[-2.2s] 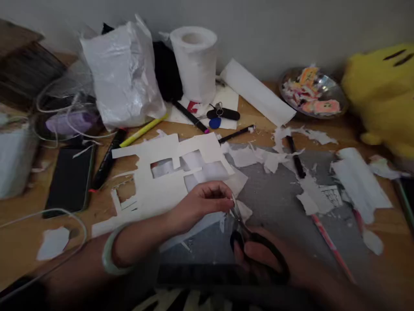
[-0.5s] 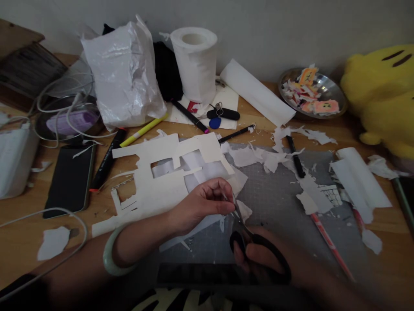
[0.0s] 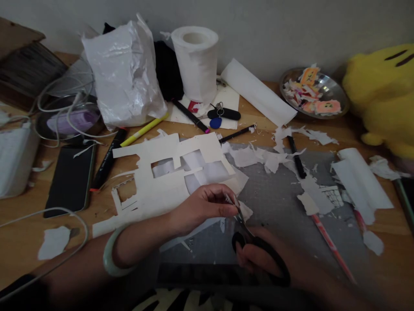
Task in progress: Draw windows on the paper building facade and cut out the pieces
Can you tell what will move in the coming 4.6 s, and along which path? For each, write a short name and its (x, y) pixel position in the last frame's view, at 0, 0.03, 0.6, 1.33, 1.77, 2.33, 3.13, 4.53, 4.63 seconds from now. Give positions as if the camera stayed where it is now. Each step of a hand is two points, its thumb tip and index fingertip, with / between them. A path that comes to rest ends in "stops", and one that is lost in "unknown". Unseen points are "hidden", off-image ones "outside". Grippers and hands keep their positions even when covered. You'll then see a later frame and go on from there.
black-handled scissors: (250, 242) (250, 242) (250, 241) (251, 242) (256, 242) (256, 207) (256, 177) stops
tiny paper window cutout: (232, 201) (232, 201) (232, 205) (232, 206) (228, 204) (222, 182) (235, 201) (240, 208) (241, 208)
left hand: (242, 212)/(236, 205) (242, 212)/(236, 207) (241, 213)/(236, 210) (242, 218)/(237, 215) (242, 213)/(236, 214) (224, 179)/(223, 184) (235, 201)/(236, 202) (240, 213)/(240, 216) (240, 213)/(242, 216)
right hand: (239, 246)/(246, 262) (239, 246)/(247, 262) (238, 245)/(251, 262) (238, 246)/(250, 263) (250, 251)/(258, 276) unknown

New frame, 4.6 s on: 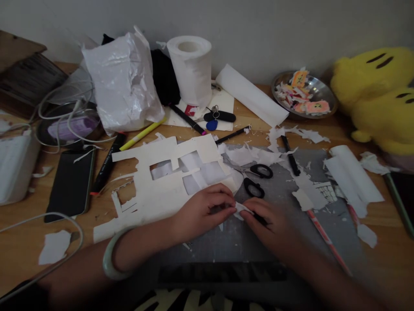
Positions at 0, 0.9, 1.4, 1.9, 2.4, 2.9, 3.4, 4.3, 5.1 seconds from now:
small white tissue scrap: (241, 211) (241, 211) (241, 211) (241, 211) (241, 211) (241, 211) (241, 211) (237, 200) (236, 203)
tiny paper window cutout: (238, 206) (240, 205) (238, 213) (237, 208) (235, 209) (232, 212) (235, 209) hidden hidden
left hand: (237, 210)/(239, 213) (239, 213)/(238, 216) (241, 224)/(235, 215) (237, 214)/(236, 212) (238, 221)/(237, 216) (238, 218)/(232, 218) (235, 216)/(237, 210) (240, 211)/(228, 202) (235, 207)/(228, 215)
right hand: (243, 211)/(238, 217) (245, 209)/(247, 223) (237, 219)/(245, 230) (236, 214)/(243, 221) (237, 216)/(242, 223) (238, 216)/(244, 227) (238, 215)/(242, 222) (246, 214)/(245, 215) (244, 218)/(245, 222)

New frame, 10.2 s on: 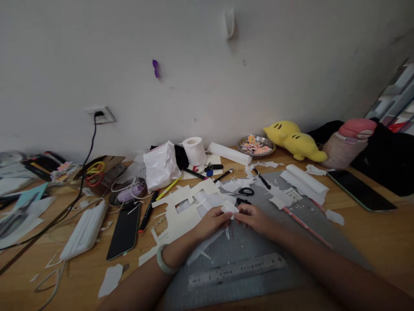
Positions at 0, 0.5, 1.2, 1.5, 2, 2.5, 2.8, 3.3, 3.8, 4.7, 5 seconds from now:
small white tissue scrap: (230, 208) (229, 208) (230, 208) (229, 208) (229, 208) (230, 208) (230, 208) (230, 211) (230, 214) (232, 220) (234, 218)

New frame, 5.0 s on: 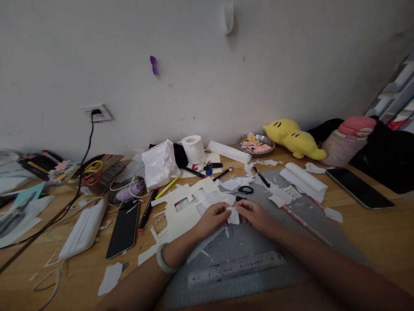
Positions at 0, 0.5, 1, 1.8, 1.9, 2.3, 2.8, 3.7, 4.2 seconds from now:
small white tissue scrap: (234, 216) (233, 219) (231, 212) (230, 214) (230, 215) (231, 216) (230, 217) (258, 192) (262, 193)
left hand: (234, 211)/(231, 216) (235, 213)/(229, 220) (230, 205)/(227, 217) (229, 205)/(226, 218) (229, 206)/(227, 219) (229, 207)/(226, 220) (229, 207)/(227, 221) (228, 205)/(224, 223) (230, 211)/(225, 227)
right hand: (233, 208)/(235, 213) (232, 213)/(234, 217) (232, 211)/(237, 217) (232, 213)/(238, 220) (232, 214)/(238, 220) (232, 214)/(237, 222) (233, 214)/(237, 223) (263, 191)/(265, 197) (266, 191)/(265, 196)

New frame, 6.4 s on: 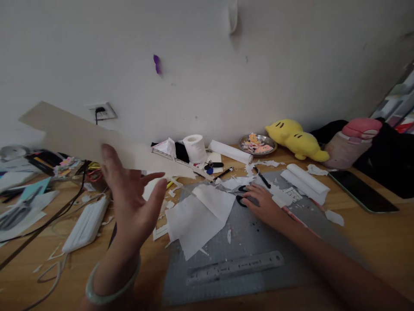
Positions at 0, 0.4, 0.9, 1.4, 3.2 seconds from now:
cream paper building facade: (116, 152) (165, 190) (202, 191) (168, 194) (189, 177)
left hand: (167, 186)/(115, 144) (114, 166)/(144, 147) (166, 171)/(181, 161) (159, 167)/(155, 147) (166, 187)/(157, 165)
right hand: (242, 200)/(241, 198) (247, 215)/(234, 187) (239, 203)/(238, 201) (238, 234)/(239, 234) (253, 189)/(248, 183)

